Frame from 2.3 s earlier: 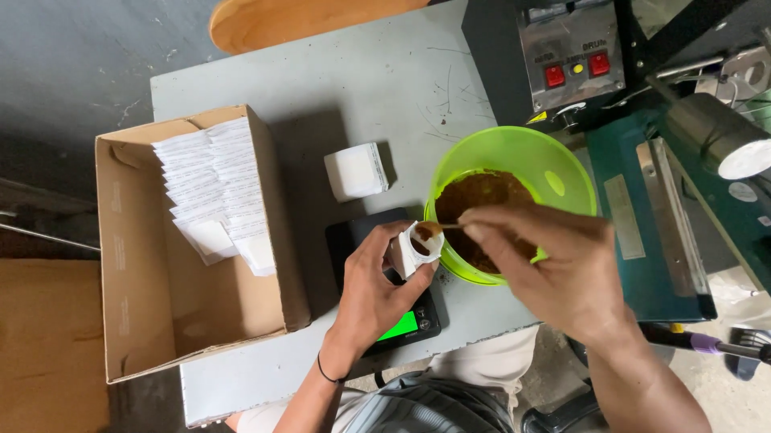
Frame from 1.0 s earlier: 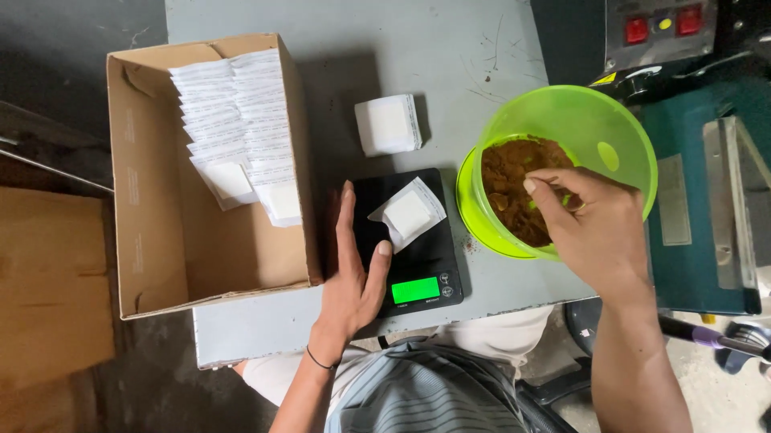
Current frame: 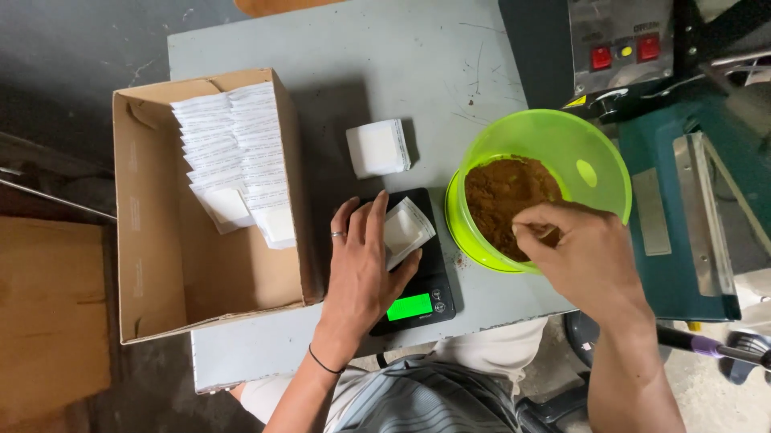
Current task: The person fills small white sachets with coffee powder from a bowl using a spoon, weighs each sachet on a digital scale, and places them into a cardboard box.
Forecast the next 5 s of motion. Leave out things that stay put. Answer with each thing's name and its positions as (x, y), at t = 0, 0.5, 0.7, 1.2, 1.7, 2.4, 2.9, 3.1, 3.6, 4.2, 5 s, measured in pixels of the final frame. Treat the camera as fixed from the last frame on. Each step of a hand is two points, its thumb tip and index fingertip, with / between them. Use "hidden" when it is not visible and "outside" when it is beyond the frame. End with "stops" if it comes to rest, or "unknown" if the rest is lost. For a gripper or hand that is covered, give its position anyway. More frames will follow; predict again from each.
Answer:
white filter sachet: (405, 230) (401, 228) (396, 225) (380, 243) (352, 254) (232, 287) (166, 244) (184, 232) (218, 216) (227, 204) (223, 215)
small gold spoon: (530, 229) (510, 238) (528, 252) stops
left hand: (416, 251)/(382, 197) (407, 245)/(385, 198) (404, 248)/(374, 210) (400, 264)/(362, 228) (348, 289)/(344, 273) (227, 325)/(242, 305) (173, 270)/(168, 231) (192, 243)/(170, 217) (225, 230)/(187, 210) (238, 232)/(194, 210) (202, 193)/(178, 190)
right hand: (523, 230)/(516, 225) (519, 235)/(530, 239) (539, 214)/(549, 219) (398, 248)/(393, 231) (368, 225)/(361, 223) (243, 261)/(244, 257) (155, 219)/(149, 229) (182, 216)/(189, 224) (219, 198)/(223, 210) (216, 173)/(209, 180) (336, 168)/(357, 196)

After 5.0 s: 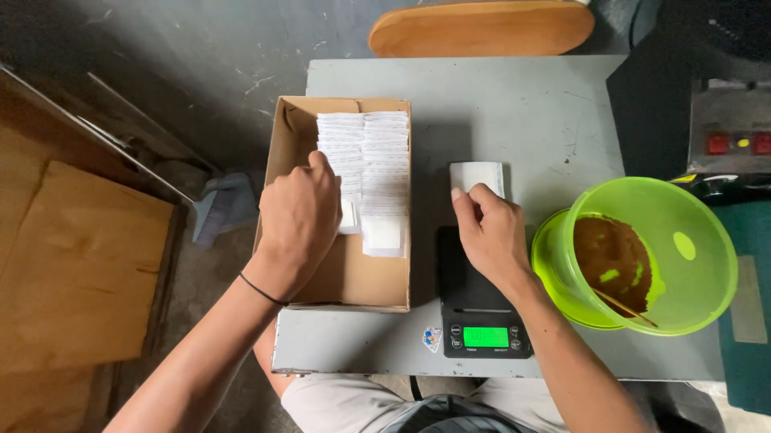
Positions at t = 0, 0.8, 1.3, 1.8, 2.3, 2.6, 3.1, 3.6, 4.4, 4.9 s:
white filter sachet: (478, 179) (478, 179) (487, 180) (485, 180) (482, 181) (487, 181) (486, 181) (483, 195) (500, 224) (497, 230)
left hand: (329, 191)/(314, 185) (475, 196)/(463, 166) (469, 191)/(470, 164) (466, 196)/(468, 160) (458, 182)/(456, 162) (468, 199)/(468, 162) (472, 201)/(471, 148) (481, 190)/(479, 183) (473, 224)/(481, 199) (502, 258)/(497, 245)
right hand: (458, 192)/(469, 221) (477, 189)/(505, 186) (480, 191)/(508, 181) (495, 178)/(507, 178) (504, 175)/(505, 177) (504, 175)/(502, 177) (511, 175)/(508, 169) (505, 188)/(500, 185) (532, 227)/(519, 237) (509, 263)/(500, 253)

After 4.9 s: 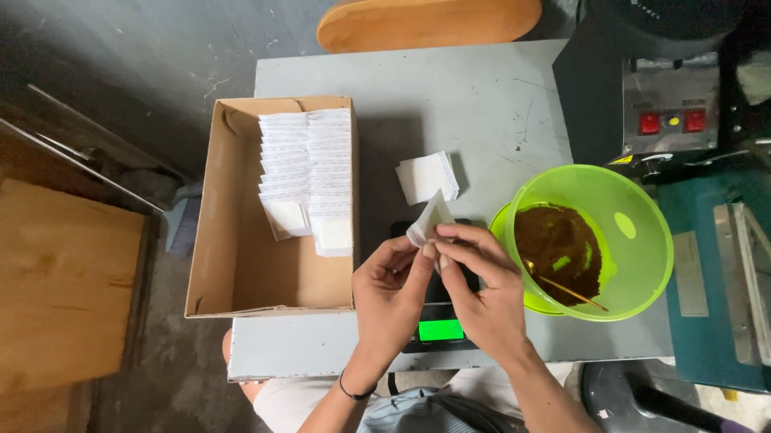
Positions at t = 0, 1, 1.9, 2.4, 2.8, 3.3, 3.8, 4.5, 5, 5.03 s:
white filter sachet: (430, 221) (428, 249) (425, 243) (421, 240) (437, 240) (449, 272) (458, 275) (474, 273) (518, 288) (521, 290)
left hand: (436, 249)/(433, 236) (440, 268)/(439, 262) (435, 262)/(430, 267) (429, 267)/(423, 268) (442, 277)/(427, 274) (437, 278)/(456, 233) (475, 293)/(464, 242) (484, 295)/(475, 247) (515, 309)/(526, 258) (516, 312)/(528, 260)
right hand: (442, 254)/(432, 245) (454, 272)/(447, 252) (448, 258)/(440, 249) (438, 262)/(437, 259) (447, 265)/(435, 237) (460, 283)/(469, 287) (434, 318)/(464, 281) (555, 261)/(560, 242) (598, 290)/(628, 299) (598, 286)/(627, 298)

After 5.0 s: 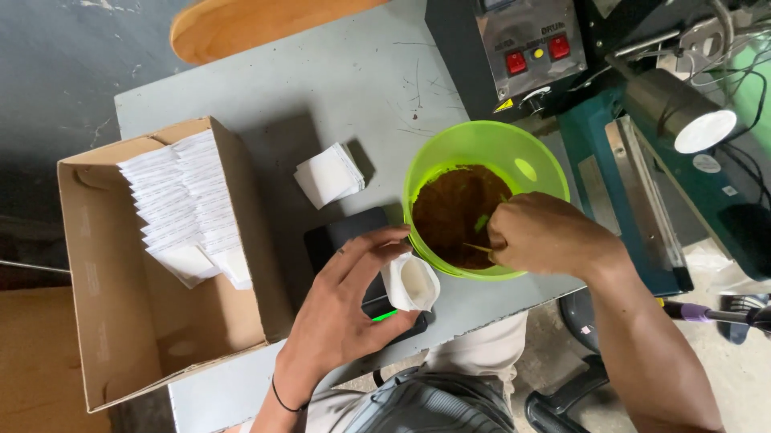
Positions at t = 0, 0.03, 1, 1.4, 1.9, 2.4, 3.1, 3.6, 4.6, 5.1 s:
white filter sachet: (410, 283) (412, 284) (415, 288) (416, 286) (402, 244) (404, 232) (395, 237) (396, 243) (399, 237) (379, 253)
small gold spoon: (479, 248) (479, 245) (493, 186) (477, 220) (477, 188) (478, 180) (484, 177) (457, 203) (431, 219) (432, 232)
left hand: (413, 304)/(409, 250) (415, 306)/(411, 251) (415, 311)/(414, 261) (415, 311)/(416, 256) (421, 269)/(399, 212) (424, 249)/(397, 206) (414, 257)/(391, 212) (414, 264)/(391, 218) (417, 256)/(390, 213) (393, 273)/(375, 228)
right hand: (506, 249)/(529, 253) (505, 245)/(529, 252) (474, 168)/(465, 173) (479, 202)/(471, 216) (497, 172)/(484, 177) (514, 152)/(503, 156) (520, 163)/(515, 157) (468, 199)/(459, 196) (441, 214)/(431, 205) (466, 238)/(458, 225)

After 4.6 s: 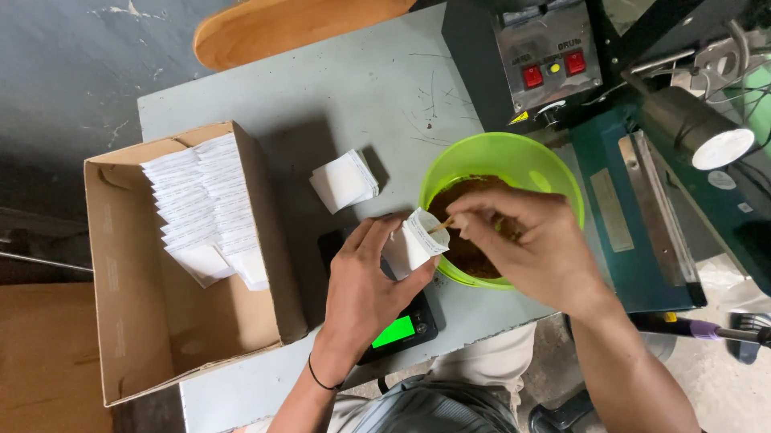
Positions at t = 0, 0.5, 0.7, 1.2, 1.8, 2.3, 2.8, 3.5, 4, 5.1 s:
white filter sachet: (416, 241) (397, 255) (383, 263) (374, 265) (369, 269) (369, 269) (369, 269) (383, 264) (379, 263) (402, 241)
small gold spoon: (447, 224) (444, 238) (475, 213) (471, 214) (459, 219) (439, 231) (439, 229) (449, 223) (475, 205) (433, 232)
left hand: (434, 259)/(408, 217) (411, 275)/(393, 231) (397, 285)/(377, 241) (385, 286)/(357, 240) (333, 301)/(312, 261) (347, 298)/(318, 254) (366, 303)/(336, 261) (371, 299)/(366, 241) (372, 283)/(371, 242) (415, 262)/(396, 219)
right hand: (460, 219)/(450, 210) (485, 243)/(479, 229) (520, 204)/(520, 192) (494, 209)/(488, 203) (483, 215)/(476, 208) (456, 225)/(446, 225) (448, 223)/(443, 223) (464, 218)/(458, 218) (498, 196)/(488, 191) (460, 241)/(452, 225)

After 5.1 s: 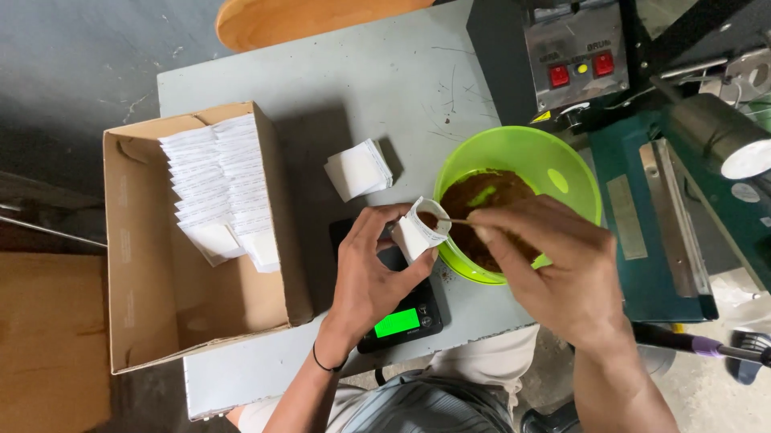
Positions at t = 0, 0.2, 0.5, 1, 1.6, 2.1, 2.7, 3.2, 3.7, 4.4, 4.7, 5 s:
white filter sachet: (419, 231) (407, 233) (383, 244) (376, 252) (369, 252) (382, 250) (388, 249) (411, 238) (419, 236) (381, 247) (373, 251) (368, 250)
small gold spoon: (455, 221) (450, 227) (490, 197) (464, 221) (456, 222) (489, 204) (497, 219) (512, 200) (454, 226) (488, 206) (465, 224) (464, 224)
left hand: (431, 252)/(415, 208) (418, 255)/(403, 214) (388, 265)/(371, 225) (384, 264)/(356, 229) (349, 276)/(329, 242) (383, 281)/(354, 222) (379, 275)/(374, 226) (419, 259)/(405, 220) (430, 258)/(411, 219) (380, 264)/(367, 224) (373, 265)/(351, 229) (343, 274)/(322, 237)
right hand: (482, 232)/(475, 215) (479, 241)/(471, 230) (533, 193)/(530, 186) (480, 217)/(475, 208) (477, 217)/(471, 209) (515, 201)/(506, 196) (502, 213)/(495, 214) (551, 193)/(540, 186) (478, 238)/(473, 224) (521, 200)/(512, 195) (486, 219)/(480, 213) (484, 218)/(481, 209)

